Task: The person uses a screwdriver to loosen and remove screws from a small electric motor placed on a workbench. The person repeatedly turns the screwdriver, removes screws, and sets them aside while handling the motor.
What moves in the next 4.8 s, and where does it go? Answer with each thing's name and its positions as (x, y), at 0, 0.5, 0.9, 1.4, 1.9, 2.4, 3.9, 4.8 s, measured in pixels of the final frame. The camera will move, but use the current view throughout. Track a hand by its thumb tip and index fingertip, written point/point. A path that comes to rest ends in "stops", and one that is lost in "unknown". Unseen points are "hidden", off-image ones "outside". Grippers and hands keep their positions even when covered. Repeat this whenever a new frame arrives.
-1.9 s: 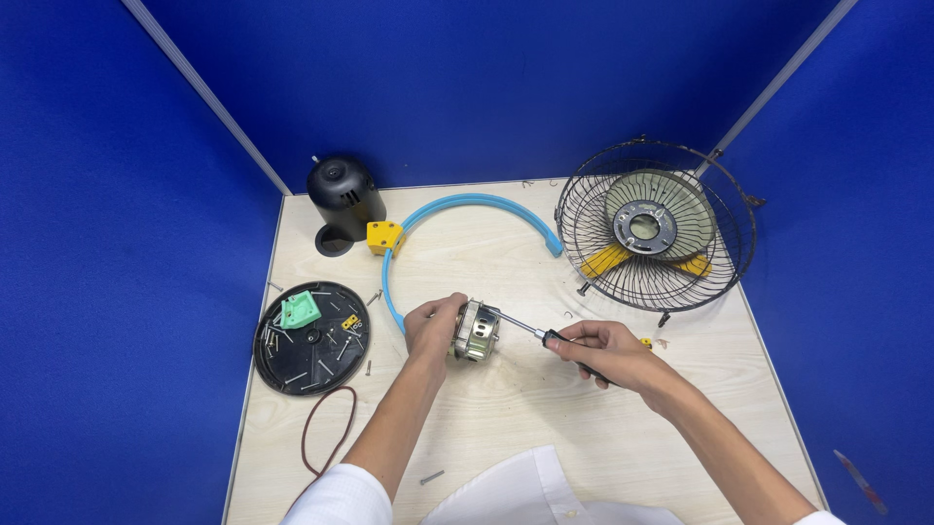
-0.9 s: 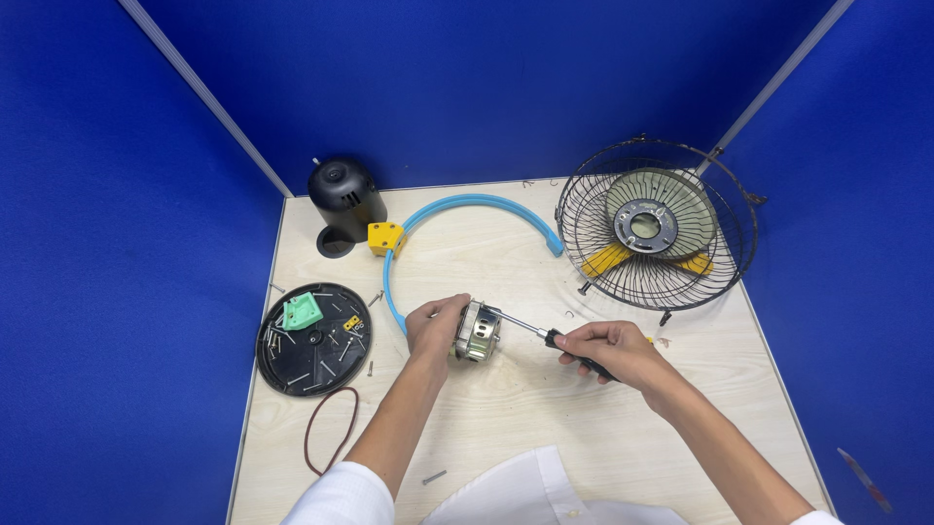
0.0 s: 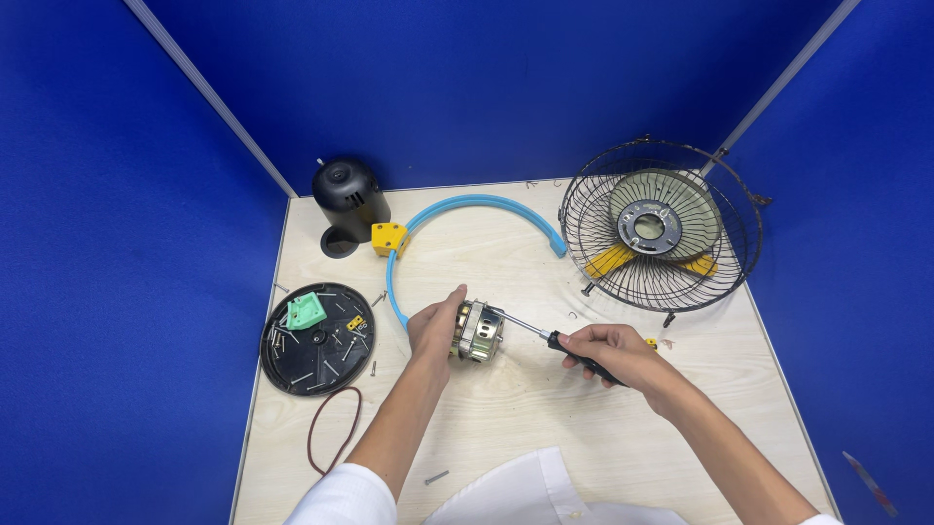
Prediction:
right hand: (560, 341)/(568, 359) (559, 341)/(568, 359) (561, 339)/(568, 360) (555, 355)/(566, 351) (574, 311)/(563, 360) (560, 334)/(562, 358) (559, 341)/(558, 352) (561, 323)/(557, 363)

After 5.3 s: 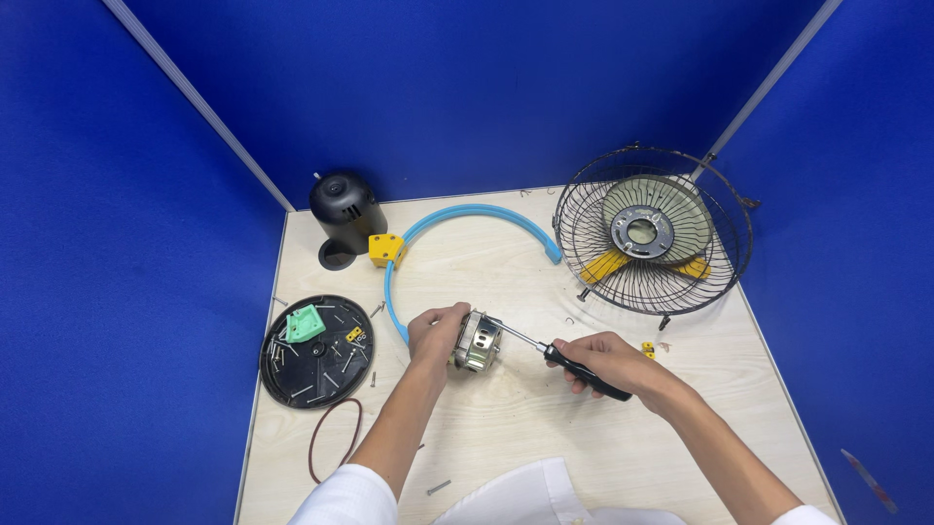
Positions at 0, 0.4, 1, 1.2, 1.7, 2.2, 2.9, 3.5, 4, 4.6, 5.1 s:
black-handled screwdriver: (556, 356) (556, 353) (556, 346) (554, 346) (554, 345) (556, 344) (555, 348) (557, 347) (557, 342) (552, 335) (551, 335)
right hand: (554, 344)/(555, 372) (553, 353)/(558, 359) (547, 358)/(559, 354) (547, 357)/(558, 355) (547, 358)/(558, 355) (547, 357)/(557, 356) (557, 354)/(553, 348) (554, 359)/(559, 354) (564, 340)/(560, 342) (555, 341)/(564, 352) (555, 345)/(564, 353)

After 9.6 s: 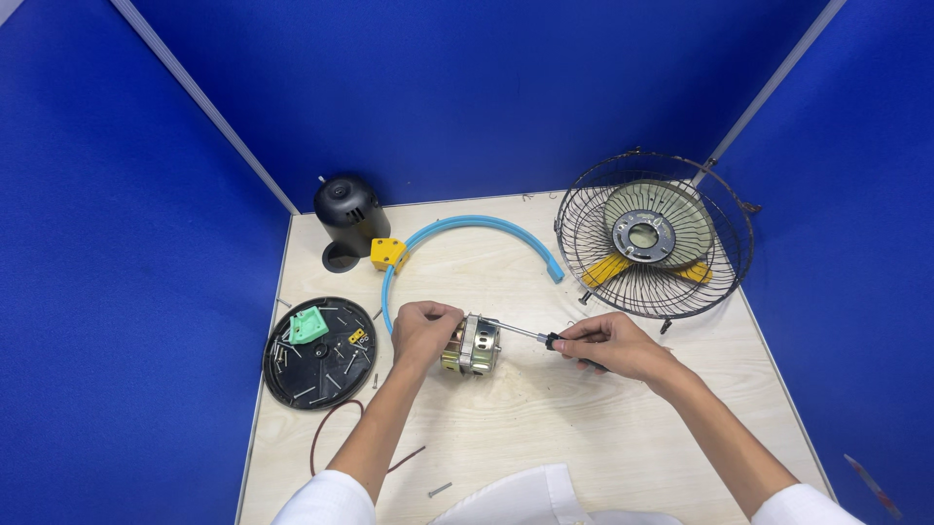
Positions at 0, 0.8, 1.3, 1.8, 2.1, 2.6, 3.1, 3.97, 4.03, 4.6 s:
black-handled screwdriver: (552, 341) (584, 338) (520, 320) (505, 331) (508, 326) (512, 318) (514, 318) (494, 302) (493, 302) (503, 300)
right hand: (554, 352)/(561, 351) (585, 332)/(591, 360) (505, 342)/(517, 348) (498, 355)/(508, 354) (498, 345)/(501, 353) (494, 338)/(504, 343) (500, 333)/(506, 347) (483, 322)/(487, 325) (483, 321)/(486, 325) (495, 320)/(498, 326)

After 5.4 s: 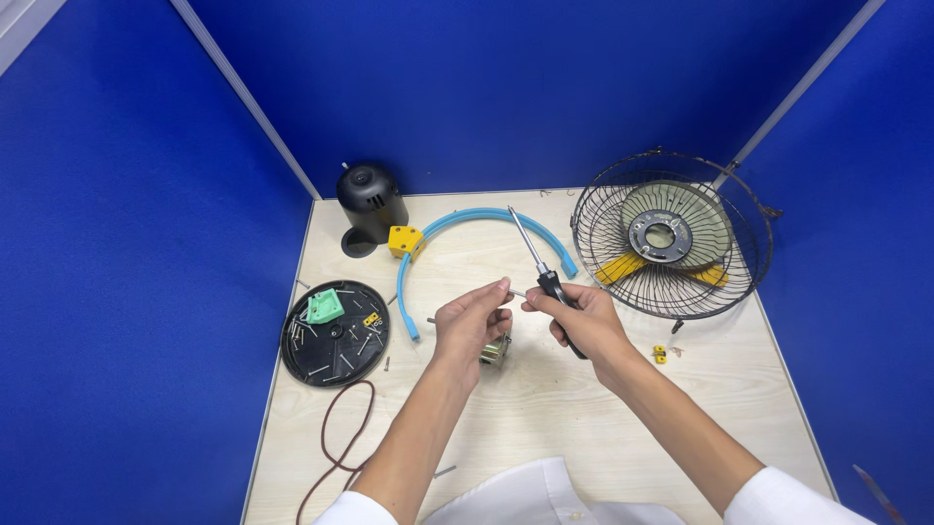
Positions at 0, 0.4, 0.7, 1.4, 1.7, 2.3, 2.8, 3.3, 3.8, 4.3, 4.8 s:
black-handled screwdriver: (549, 281) (547, 286) (540, 288) (545, 283) (546, 281) (555, 277) (559, 282) (563, 276) (566, 283) (552, 297) (540, 313)
long motor screw: (518, 295) (518, 301) (512, 300) (520, 296) (523, 294) (527, 289) (535, 296) (540, 301) (534, 299) (533, 313) (527, 327)
left hand: (506, 286)/(510, 290) (507, 295)/(509, 296) (503, 292)/(504, 288) (516, 289)/(520, 291) (515, 288)/(525, 283) (519, 281)/(528, 281) (524, 290)/(535, 287) (533, 295)/(543, 301) (532, 293)/(537, 297) (533, 305)/(531, 320) (525, 315)/(523, 335)
right hand: (530, 295)/(528, 305) (529, 302)/(528, 313) (520, 308)/(520, 312) (528, 299)/(527, 307) (530, 295)/(529, 308) (533, 290)/(534, 304) (543, 295)/(542, 312) (546, 286)/(554, 319) (539, 303)/(550, 322) (542, 320)/(557, 324) (538, 331)/(557, 338)

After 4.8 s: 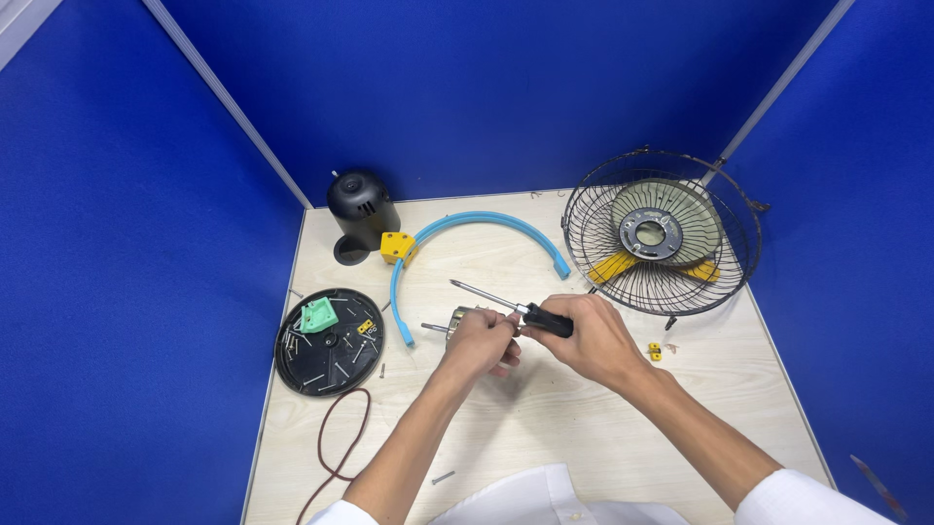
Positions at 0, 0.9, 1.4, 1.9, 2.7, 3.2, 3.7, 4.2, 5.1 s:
black-handled screwdriver: (530, 314) (519, 339) (528, 326) (538, 296) (536, 287) (548, 275) (565, 274) (562, 278) (548, 280)
long motor screw: (518, 328) (513, 348) (520, 339) (521, 308) (519, 304) (524, 294) (537, 290) (534, 297) (524, 303)
left hand: (516, 316)/(516, 336) (508, 334)/(508, 356) (517, 331)/(521, 349) (518, 297)/(527, 319) (518, 293)/(520, 319) (521, 278)/(533, 297) (536, 274)/(545, 290) (533, 285)/(536, 300) (528, 290)/(532, 307)
right hand: (529, 331)/(548, 337) (529, 351)/(532, 348) (534, 345)/(549, 340) (530, 313)/(544, 316) (524, 309)/(540, 308) (527, 295)/(533, 297) (541, 288)/(546, 305) (541, 294)/(545, 316) (528, 301)/(544, 323)

